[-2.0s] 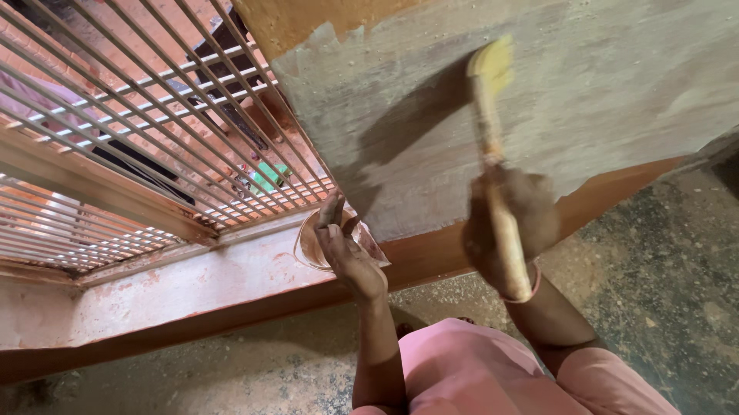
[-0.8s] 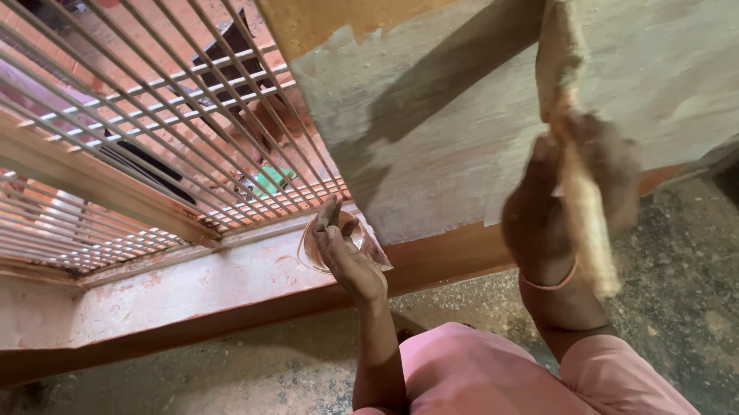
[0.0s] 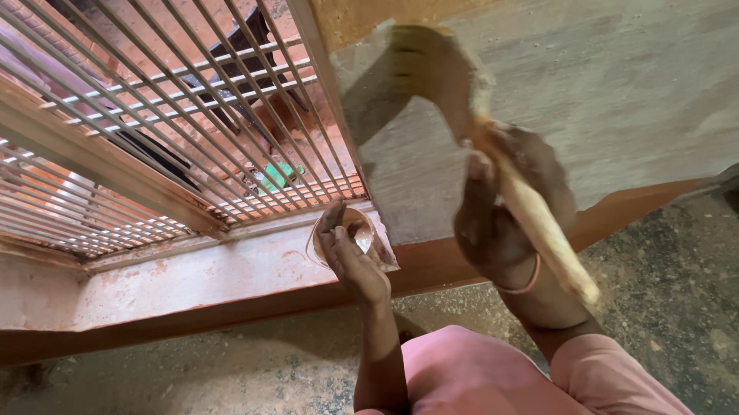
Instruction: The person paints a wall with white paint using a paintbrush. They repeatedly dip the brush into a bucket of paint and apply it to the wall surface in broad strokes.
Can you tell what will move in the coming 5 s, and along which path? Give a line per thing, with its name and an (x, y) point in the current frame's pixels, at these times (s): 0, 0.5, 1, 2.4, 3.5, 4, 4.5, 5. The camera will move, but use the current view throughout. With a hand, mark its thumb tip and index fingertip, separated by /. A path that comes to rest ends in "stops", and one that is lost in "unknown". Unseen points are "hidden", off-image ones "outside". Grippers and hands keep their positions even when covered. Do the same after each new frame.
wooden-handled paintbrush: (491, 141) (552, 130) (493, 179) (712, 169) (600, 204) (467, 252) (346, 237) (342, 232)
left hand: (339, 232)/(335, 205) (393, 252)/(357, 193) (411, 246)/(373, 184) (500, 246)/(442, 199) (402, 288)/(364, 257) (320, 288)/(286, 257) (317, 288)/(289, 260) (320, 282)/(306, 261)
right hand: (471, 174)/(502, 153) (556, 184)/(559, 151) (502, 205)/(508, 190) (706, 187)/(702, 175) (594, 223)/(593, 214) (458, 268)/(458, 259) (349, 234)/(349, 233) (339, 231)/(343, 232)

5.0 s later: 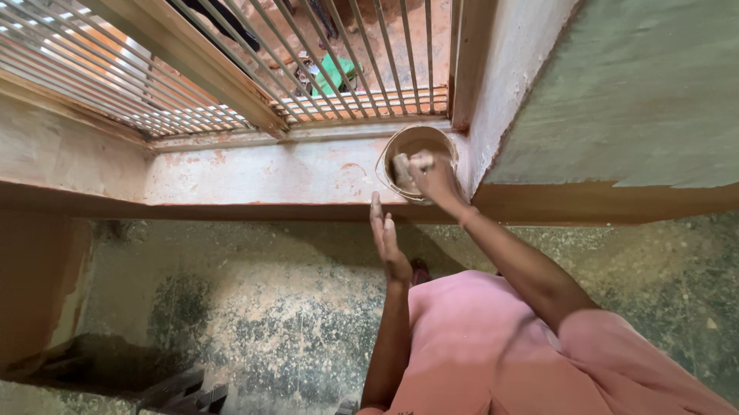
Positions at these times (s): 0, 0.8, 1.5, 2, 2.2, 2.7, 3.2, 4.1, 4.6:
wooden-handled paintbrush: (411, 167) (457, 208) (458, 191) (456, 198) (462, 201) (451, 200) (469, 213) (542, 273) (649, 307)
left hand: (387, 223)/(373, 195) (399, 220)/(391, 193) (406, 218)/(397, 191) (411, 217)/(403, 189) (409, 217)/(402, 189) (417, 218)/(409, 190) (414, 220)/(404, 193) (499, 274)/(494, 271) (540, 319)/(539, 308)
right hand: (409, 166)/(411, 167) (474, 237)/(455, 211) (458, 199)/(466, 188) (455, 210)/(464, 200) (461, 212)/(470, 205) (451, 212)/(452, 200) (468, 223)/(470, 213) (555, 286)/(560, 271) (665, 321)/(664, 307)

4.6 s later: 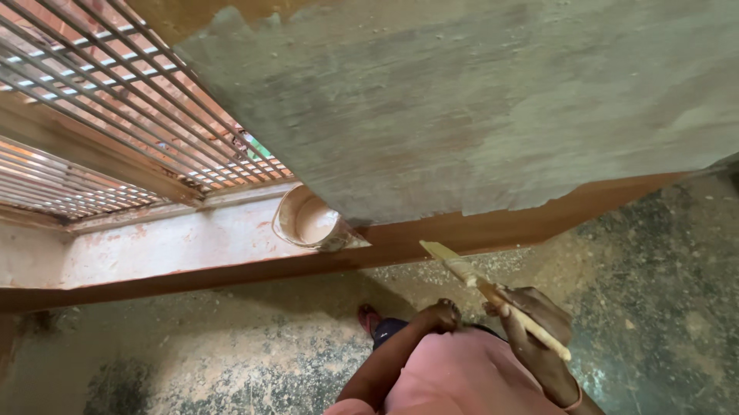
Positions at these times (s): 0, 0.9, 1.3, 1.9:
wooden-handled paintbrush: (491, 294) (419, 266) (406, 258) (373, 249)
left hand: (464, 333)/(463, 323) (338, 276)/(326, 236) (330, 275)/(319, 213) (309, 271)/(300, 212)
right hand: (503, 303)/(501, 291) (430, 284)/(430, 270) (409, 267)/(407, 259) (379, 264)/(378, 254)

